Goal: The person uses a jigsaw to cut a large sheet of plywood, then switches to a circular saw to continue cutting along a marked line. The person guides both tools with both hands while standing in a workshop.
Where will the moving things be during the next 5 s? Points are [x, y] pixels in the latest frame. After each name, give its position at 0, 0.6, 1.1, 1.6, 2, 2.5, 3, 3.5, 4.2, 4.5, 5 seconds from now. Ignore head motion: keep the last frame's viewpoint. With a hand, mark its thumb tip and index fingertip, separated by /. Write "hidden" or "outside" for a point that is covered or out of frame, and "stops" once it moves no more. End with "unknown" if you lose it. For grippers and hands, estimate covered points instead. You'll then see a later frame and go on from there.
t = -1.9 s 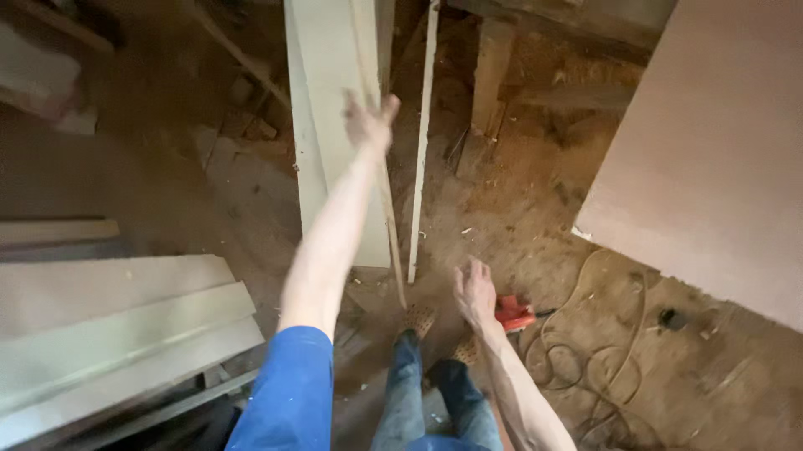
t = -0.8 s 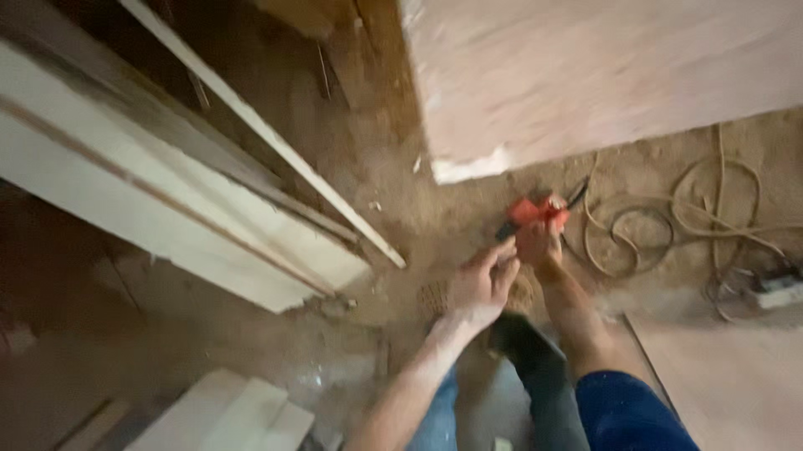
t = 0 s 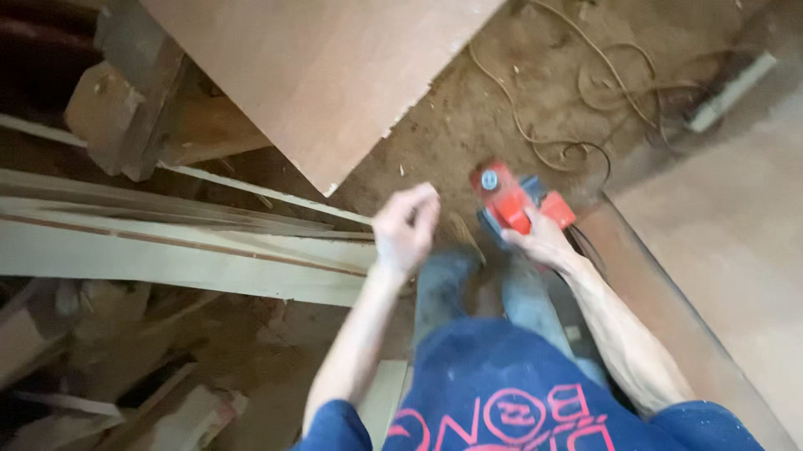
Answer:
red electric hand planer: [518, 204] [442, 165] [448, 109] [414, 132] [448, 82] [500, 53] outside outside outside outside [685, 24]
left hand: [433, 199]/[429, 190] [417, 7]/outside [378, 7]/outside [376, 13]/outside [364, 7]/outside outside outside outside outside outside outside
right hand: [504, 232]/[513, 205] [452, 224]/[459, 206] [457, 168]/[464, 150] [419, 193]/[432, 169] [461, 139]/[472, 118] [507, 112]/[523, 89] outside [540, 45]/[547, 18] outside [574, 22]/outside [619, 17]/[649, 25]

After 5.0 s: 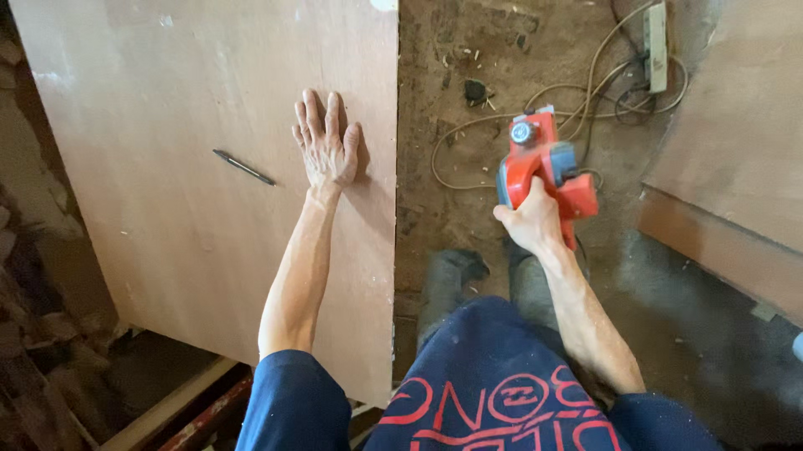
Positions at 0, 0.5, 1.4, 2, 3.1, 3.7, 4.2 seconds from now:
red electric hand planer: [542, 173] [434, 111] [418, 11] outside outside [423, 31] outside
left hand: [355, 128]/[332, 97] [346, 80]/[326, 46] [332, 0]/outside outside outside outside outside
right hand: [499, 208]/[522, 187] [475, 146]/[476, 129] [472, 38]/[469, 27] outside outside [463, 72]/[456, 55] outside

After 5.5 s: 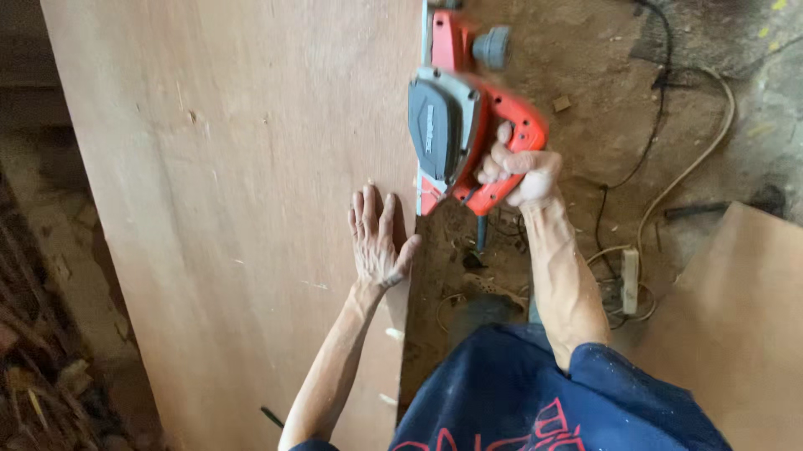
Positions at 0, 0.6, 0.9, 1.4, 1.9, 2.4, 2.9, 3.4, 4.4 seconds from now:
red electric hand planer: [464, 123] [468, 60] [455, 145] outside [457, 25] [553, 40] [547, 128] [446, 118] outside
left hand: [419, 235]/[387, 193] [399, 192]/[379, 155] [393, 196]/[376, 159] [423, 181]/[379, 145] [377, 131]/[366, 103] [372, 98]/[363, 70] [368, 101]/[359, 70] [361, 61]/[351, 24] [373, 54]/[351, 20]
right hand: [512, 159]/[505, 136] [517, 83]/[508, 62] [505, 183]/[494, 159] outside [510, 55]/[502, 38] [518, 60]/[525, 44] [542, 156]/[552, 144] [494, 143]/[487, 126] outside

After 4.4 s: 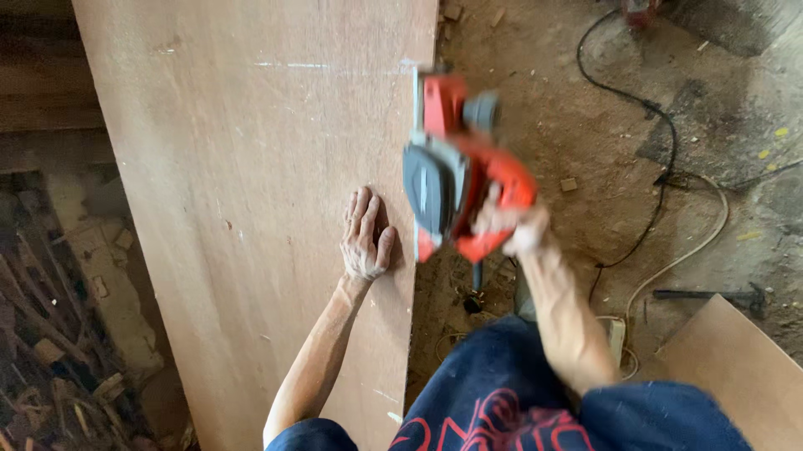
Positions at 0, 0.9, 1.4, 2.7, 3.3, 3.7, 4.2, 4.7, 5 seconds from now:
red electric hand planer: [458, 173] [495, 28] [537, 192] [509, 292] [480, 281] [479, 342] outside outside outside
left hand: [390, 229]/[374, 198] [405, 237]/[372, 197] [422, 244]/[389, 210] [430, 427]/[408, 440] outside outside outside outside outside
right hand: [504, 214]/[501, 195] [530, 24]/[529, 8] [548, 159]/[551, 159] [483, 266]/[485, 262] [454, 250]/[461, 251] [464, 323]/[468, 321] outside outside outside

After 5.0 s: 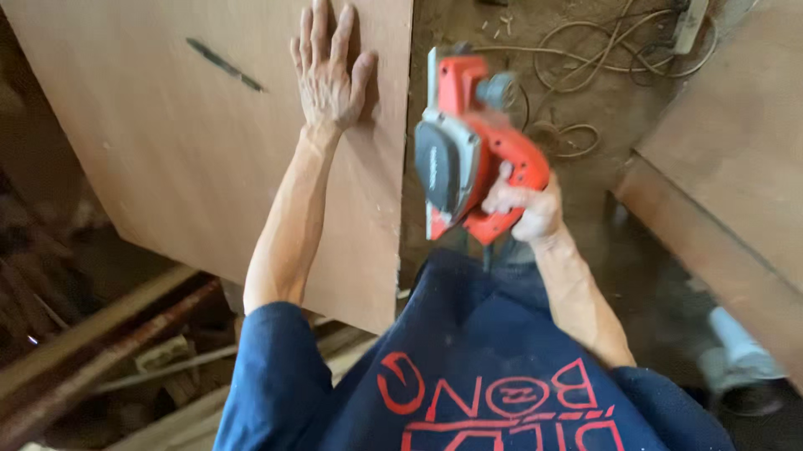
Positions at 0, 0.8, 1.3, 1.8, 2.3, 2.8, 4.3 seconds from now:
red electric hand planer: [469, 150] [439, 46] [436, 93] outside [451, 2] outside [509, 181]
left hand: [368, 49]/[344, 4] [354, 56]/[332, 9] [361, 64]/[333, 13] [371, 73]/[333, 17] outside [392, 1]/outside [358, 151]/[349, 126]
right hand: [506, 189]/[506, 170] [491, 62]/[491, 46] [482, 134]/[474, 111] outside [504, 38]/[496, 17] outside [479, 198]/[494, 189]

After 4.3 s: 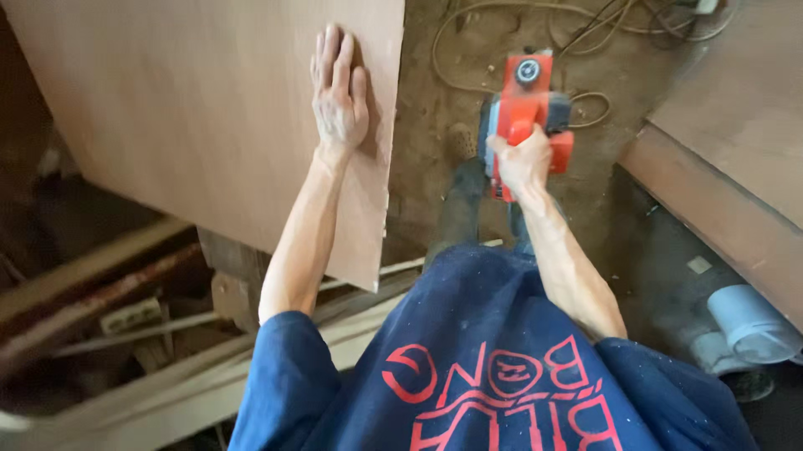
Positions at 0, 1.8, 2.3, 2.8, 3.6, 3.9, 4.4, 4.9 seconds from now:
red electric hand planer: [526, 123] [526, 131] [488, 172] [411, 257] [402, 200] [391, 261] [401, 180] [384, 264]
right hand: [491, 143]/[508, 134] [502, 133]/[503, 127] [482, 202]/[493, 195] [442, 298]/[434, 271] [438, 221]/[443, 211] [418, 304]/[414, 279] [441, 176]/[444, 173] [412, 304]/[408, 281]

